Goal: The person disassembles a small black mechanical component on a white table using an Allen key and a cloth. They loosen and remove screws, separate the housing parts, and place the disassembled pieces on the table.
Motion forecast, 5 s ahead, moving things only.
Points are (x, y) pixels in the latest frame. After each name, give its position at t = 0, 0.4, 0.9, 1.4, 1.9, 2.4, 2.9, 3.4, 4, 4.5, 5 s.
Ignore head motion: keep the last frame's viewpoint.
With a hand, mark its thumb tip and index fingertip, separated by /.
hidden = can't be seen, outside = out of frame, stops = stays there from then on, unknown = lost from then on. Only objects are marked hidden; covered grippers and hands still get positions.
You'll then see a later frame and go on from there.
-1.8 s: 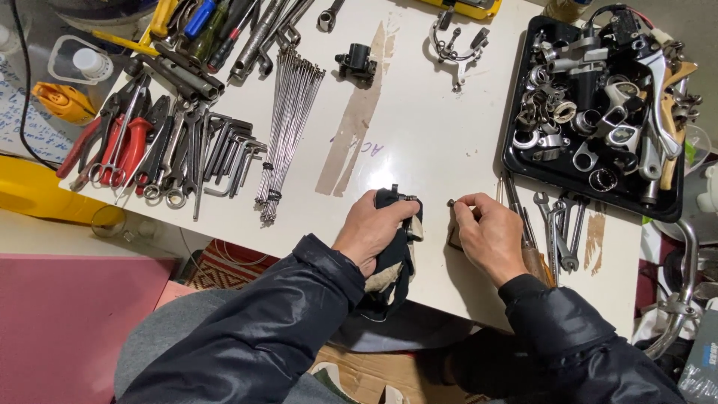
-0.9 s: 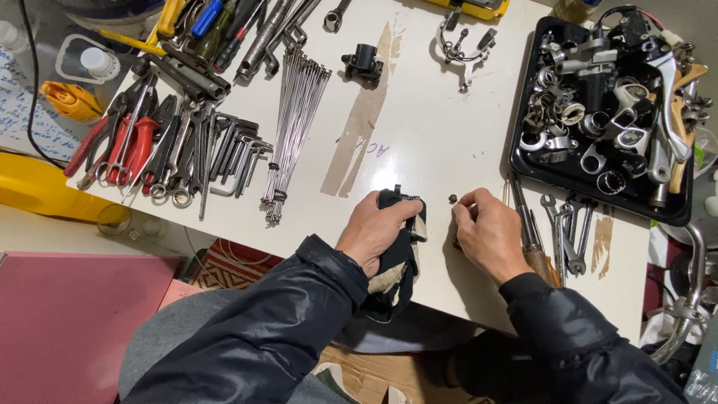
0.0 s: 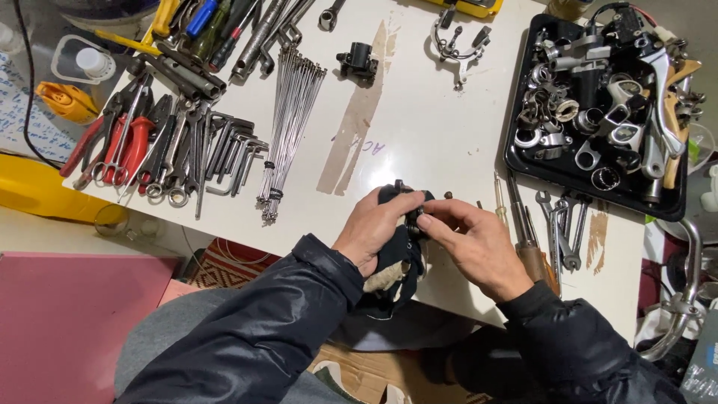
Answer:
black and beige striped cloth: (394, 263) (392, 262) (388, 258) (382, 253) (383, 252) (387, 256) (389, 257) (386, 253) (395, 250) (400, 250) (392, 257)
black brake caliper body: (411, 209) (407, 209) (397, 204) (383, 199) (385, 200) (400, 200) (401, 203) (392, 200) (401, 201) (410, 203) (415, 205)
small black lever arm: (420, 218) (420, 216) (426, 211) (439, 182) (432, 179) stops
round black spacer ring: hidden hidden hidden hidden hidden (406, 203) (424, 196) (436, 200) hidden hidden hidden
left hand: (427, 192)/(413, 192) (419, 200)/(410, 198) (405, 194)/(392, 193) (374, 187)/(366, 190) (384, 180)/(375, 187) (406, 172)/(398, 186) (404, 169)/(395, 185) (389, 165)/(375, 180) (394, 174)/(409, 175) (407, 167)/(431, 177) (401, 159)/(419, 174)
right hand: (419, 214)/(419, 206) (422, 216)/(423, 213) (426, 219)/(427, 205) (441, 189)/(446, 177) (443, 190)/(444, 176) (403, 210)/(409, 201) (420, 198)/(423, 196) (434, 207)/(438, 196) (449, 186)/(442, 186) (436, 202)/(427, 206) (404, 237)/(427, 166)

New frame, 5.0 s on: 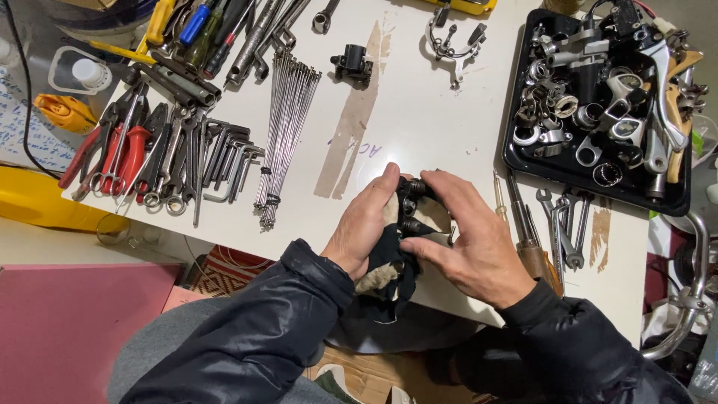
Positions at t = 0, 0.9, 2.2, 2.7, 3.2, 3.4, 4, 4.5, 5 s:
black and beige striped cloth: (389, 260) (383, 253) (330, 173) (330, 173) (330, 173) (330, 173) (342, 187) (347, 214) (384, 232)
black brake caliper body: (411, 208) (424, 203) (399, 247) (406, 249) stops
small black lever arm: (430, 180) (430, 180) (430, 180) (439, 180) (468, 200) (467, 219) (445, 214) (438, 210) (429, 221)
left hand: (396, 162)/(416, 176) (404, 166)/(403, 184) (421, 190)/(413, 182) (432, 190)/(425, 184) (454, 203)/(452, 201) (454, 219)/(448, 215) (331, 190)/(319, 187) (364, 171)/(337, 175) (399, 172)/(402, 188)
right hand: (402, 240)/(422, 168) (413, 233)/(437, 175) (405, 266)/(410, 227) (462, 280)/(459, 237) (503, 218)/(500, 177) (472, 222)/(464, 198) (451, 222)/(447, 211) (449, 218)/(442, 210) (429, 223)/(417, 218)

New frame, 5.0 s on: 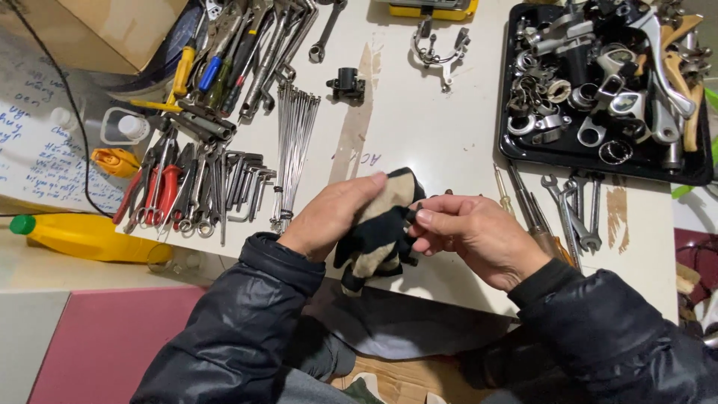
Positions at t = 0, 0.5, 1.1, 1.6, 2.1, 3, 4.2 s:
black and beige striped cloth: (378, 229) (394, 236) (394, 254) (372, 253) (359, 235) (294, 194) (355, 216)
small black lever arm: (413, 213) (420, 212) (417, 208) (392, 224) (344, 175) (265, 133) (351, 189)
silver Allen key: (471, 241) (471, 241) (471, 241) (471, 241) (471, 241) (485, 245) (390, 216)
left hand: (383, 172)/(392, 188) (410, 206)/(414, 181) (408, 192)/(404, 226) (386, 180)/(399, 211) (330, 134)/(345, 172) (263, 133)/(266, 136) (366, 199)/(352, 192)
right hand: (418, 216)/(410, 214) (414, 212)/(408, 207) (410, 213)/(407, 205) (390, 254)/(395, 238) (567, 208)/(561, 202) (519, 232)/(516, 232) (422, 224)/(410, 188)

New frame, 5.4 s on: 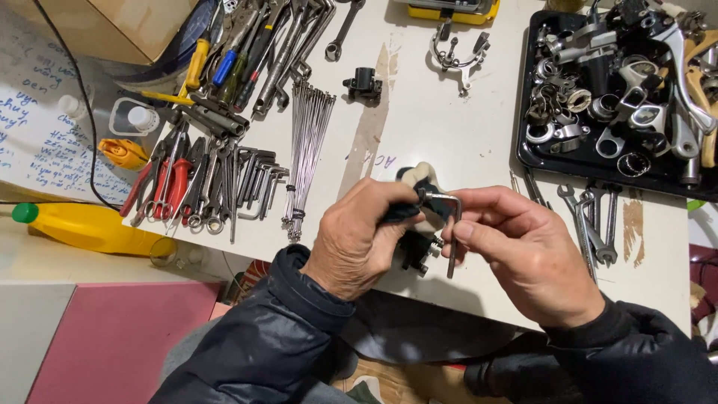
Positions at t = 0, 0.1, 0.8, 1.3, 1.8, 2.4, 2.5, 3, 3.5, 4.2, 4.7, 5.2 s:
black and beige striped cloth: (411, 196) (416, 207) (430, 267) (392, 264) (404, 262) (426, 299) (422, 306) (406, 300) (405, 307) (406, 251) (401, 253) (398, 262)
small black lever arm: (408, 203) (412, 201) (423, 204) (431, 206) (431, 207) (426, 227) (426, 230) (422, 245) (429, 237) (425, 221) (421, 209) hidden
silver Allen key: (455, 227) (459, 224) (455, 217) (461, 215) (447, 212) (447, 225) (447, 228) (446, 240) (453, 241) (481, 211) (474, 213) (457, 227)
small dark screw: (425, 195) (427, 195) (434, 202) (439, 207) hidden hidden hidden hidden hidden hidden hidden hidden
left hand: (414, 213)/(415, 196) (424, 217)/(406, 170) (443, 197)/(423, 236) (410, 235)/(424, 200) (427, 207)/(441, 179) (431, 208)/(428, 251) (430, 213)/(423, 253) (415, 208)/(430, 235) (428, 243)/(432, 249) (416, 213)/(420, 202) (422, 223)/(423, 206) (410, 209)/(410, 198)
right hand: (461, 232)/(448, 202) (465, 227)/(452, 199) (461, 222)/(449, 230) (463, 210)/(450, 222) (447, 215)/(440, 226) (441, 245)/(433, 255) (439, 252)/(431, 254) (450, 248)/(436, 234) (457, 248)/(443, 238) (503, 202)/(494, 197) (489, 208)/(476, 215) (475, 242)/(456, 222)

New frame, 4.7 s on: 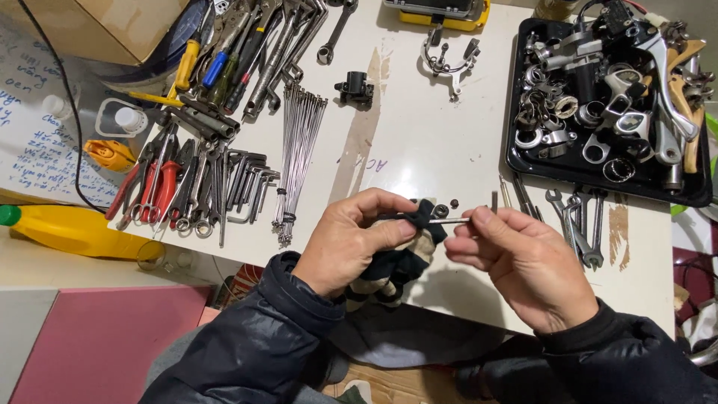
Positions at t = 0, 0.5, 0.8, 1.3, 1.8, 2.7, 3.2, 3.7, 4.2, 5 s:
silver Allen key: (464, 220) (448, 234) (453, 236) (444, 240) (435, 238) (442, 239) (443, 244) stops
left hand: (414, 230)/(415, 213) (402, 216)/(402, 205) (399, 211)/(399, 198) (405, 217)/(404, 208) (404, 213)/(402, 209) (416, 216)/(409, 215) (417, 238)/(412, 219) (419, 242)/(417, 224) (416, 234)/(415, 219) (419, 227)/(415, 218)
right hand: (479, 215)/(466, 222) (466, 249)/(447, 230) (474, 279)/(438, 225) (447, 246)/(443, 248) (440, 247)/(453, 248) (438, 247)/(441, 251) (438, 249)/(442, 249) (441, 253)/(447, 260) (434, 258)/(448, 263) (435, 259)/(449, 256)

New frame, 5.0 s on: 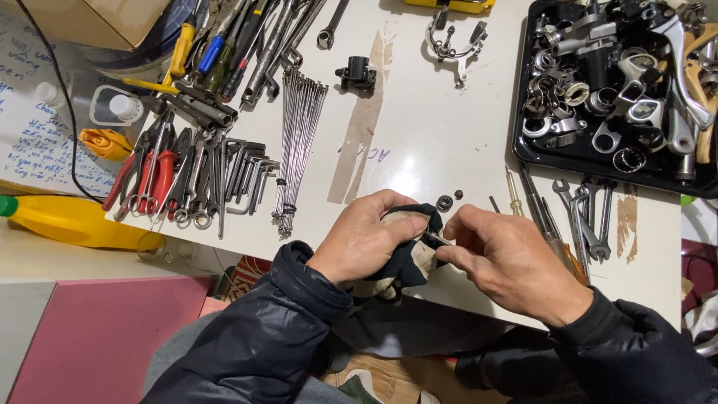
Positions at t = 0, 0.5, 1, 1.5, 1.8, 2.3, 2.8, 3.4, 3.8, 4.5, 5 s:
black and beige striped cloth: (406, 254) (408, 256) (406, 258) (406, 265) (406, 268) (411, 269) (414, 267) (409, 270) (413, 267) (351, 225) (358, 219)
silver Allen key: (443, 241) (443, 240) (443, 240) (445, 242) (447, 244) (451, 247) (465, 229) (458, 234) (470, 227) (483, 202) (498, 177)
small dark screw: (431, 238) (433, 240) (433, 238) (435, 240) (437, 242) (439, 240) (441, 238) (437, 231) (450, 220) (469, 200) (469, 201)
left hand: (423, 220)/(419, 211) (424, 224)/(422, 218) (425, 221)/(423, 217) (430, 225)/(427, 221) (431, 226)/(430, 226) (439, 247)/(435, 226) (436, 233)/(428, 214) (431, 214)/(433, 217) (428, 216)/(427, 215) (359, 166)/(357, 157) (350, 162)/(351, 150)
right hand: (439, 252)/(454, 249) (444, 252)/(456, 256) (442, 248)/(444, 243) (445, 248)/(452, 249) (444, 250)/(459, 257) (451, 246)/(461, 253) (459, 237)/(458, 238) (436, 242)/(442, 233) (451, 228)/(449, 219) (473, 205)/(477, 199) (480, 182)/(479, 168)

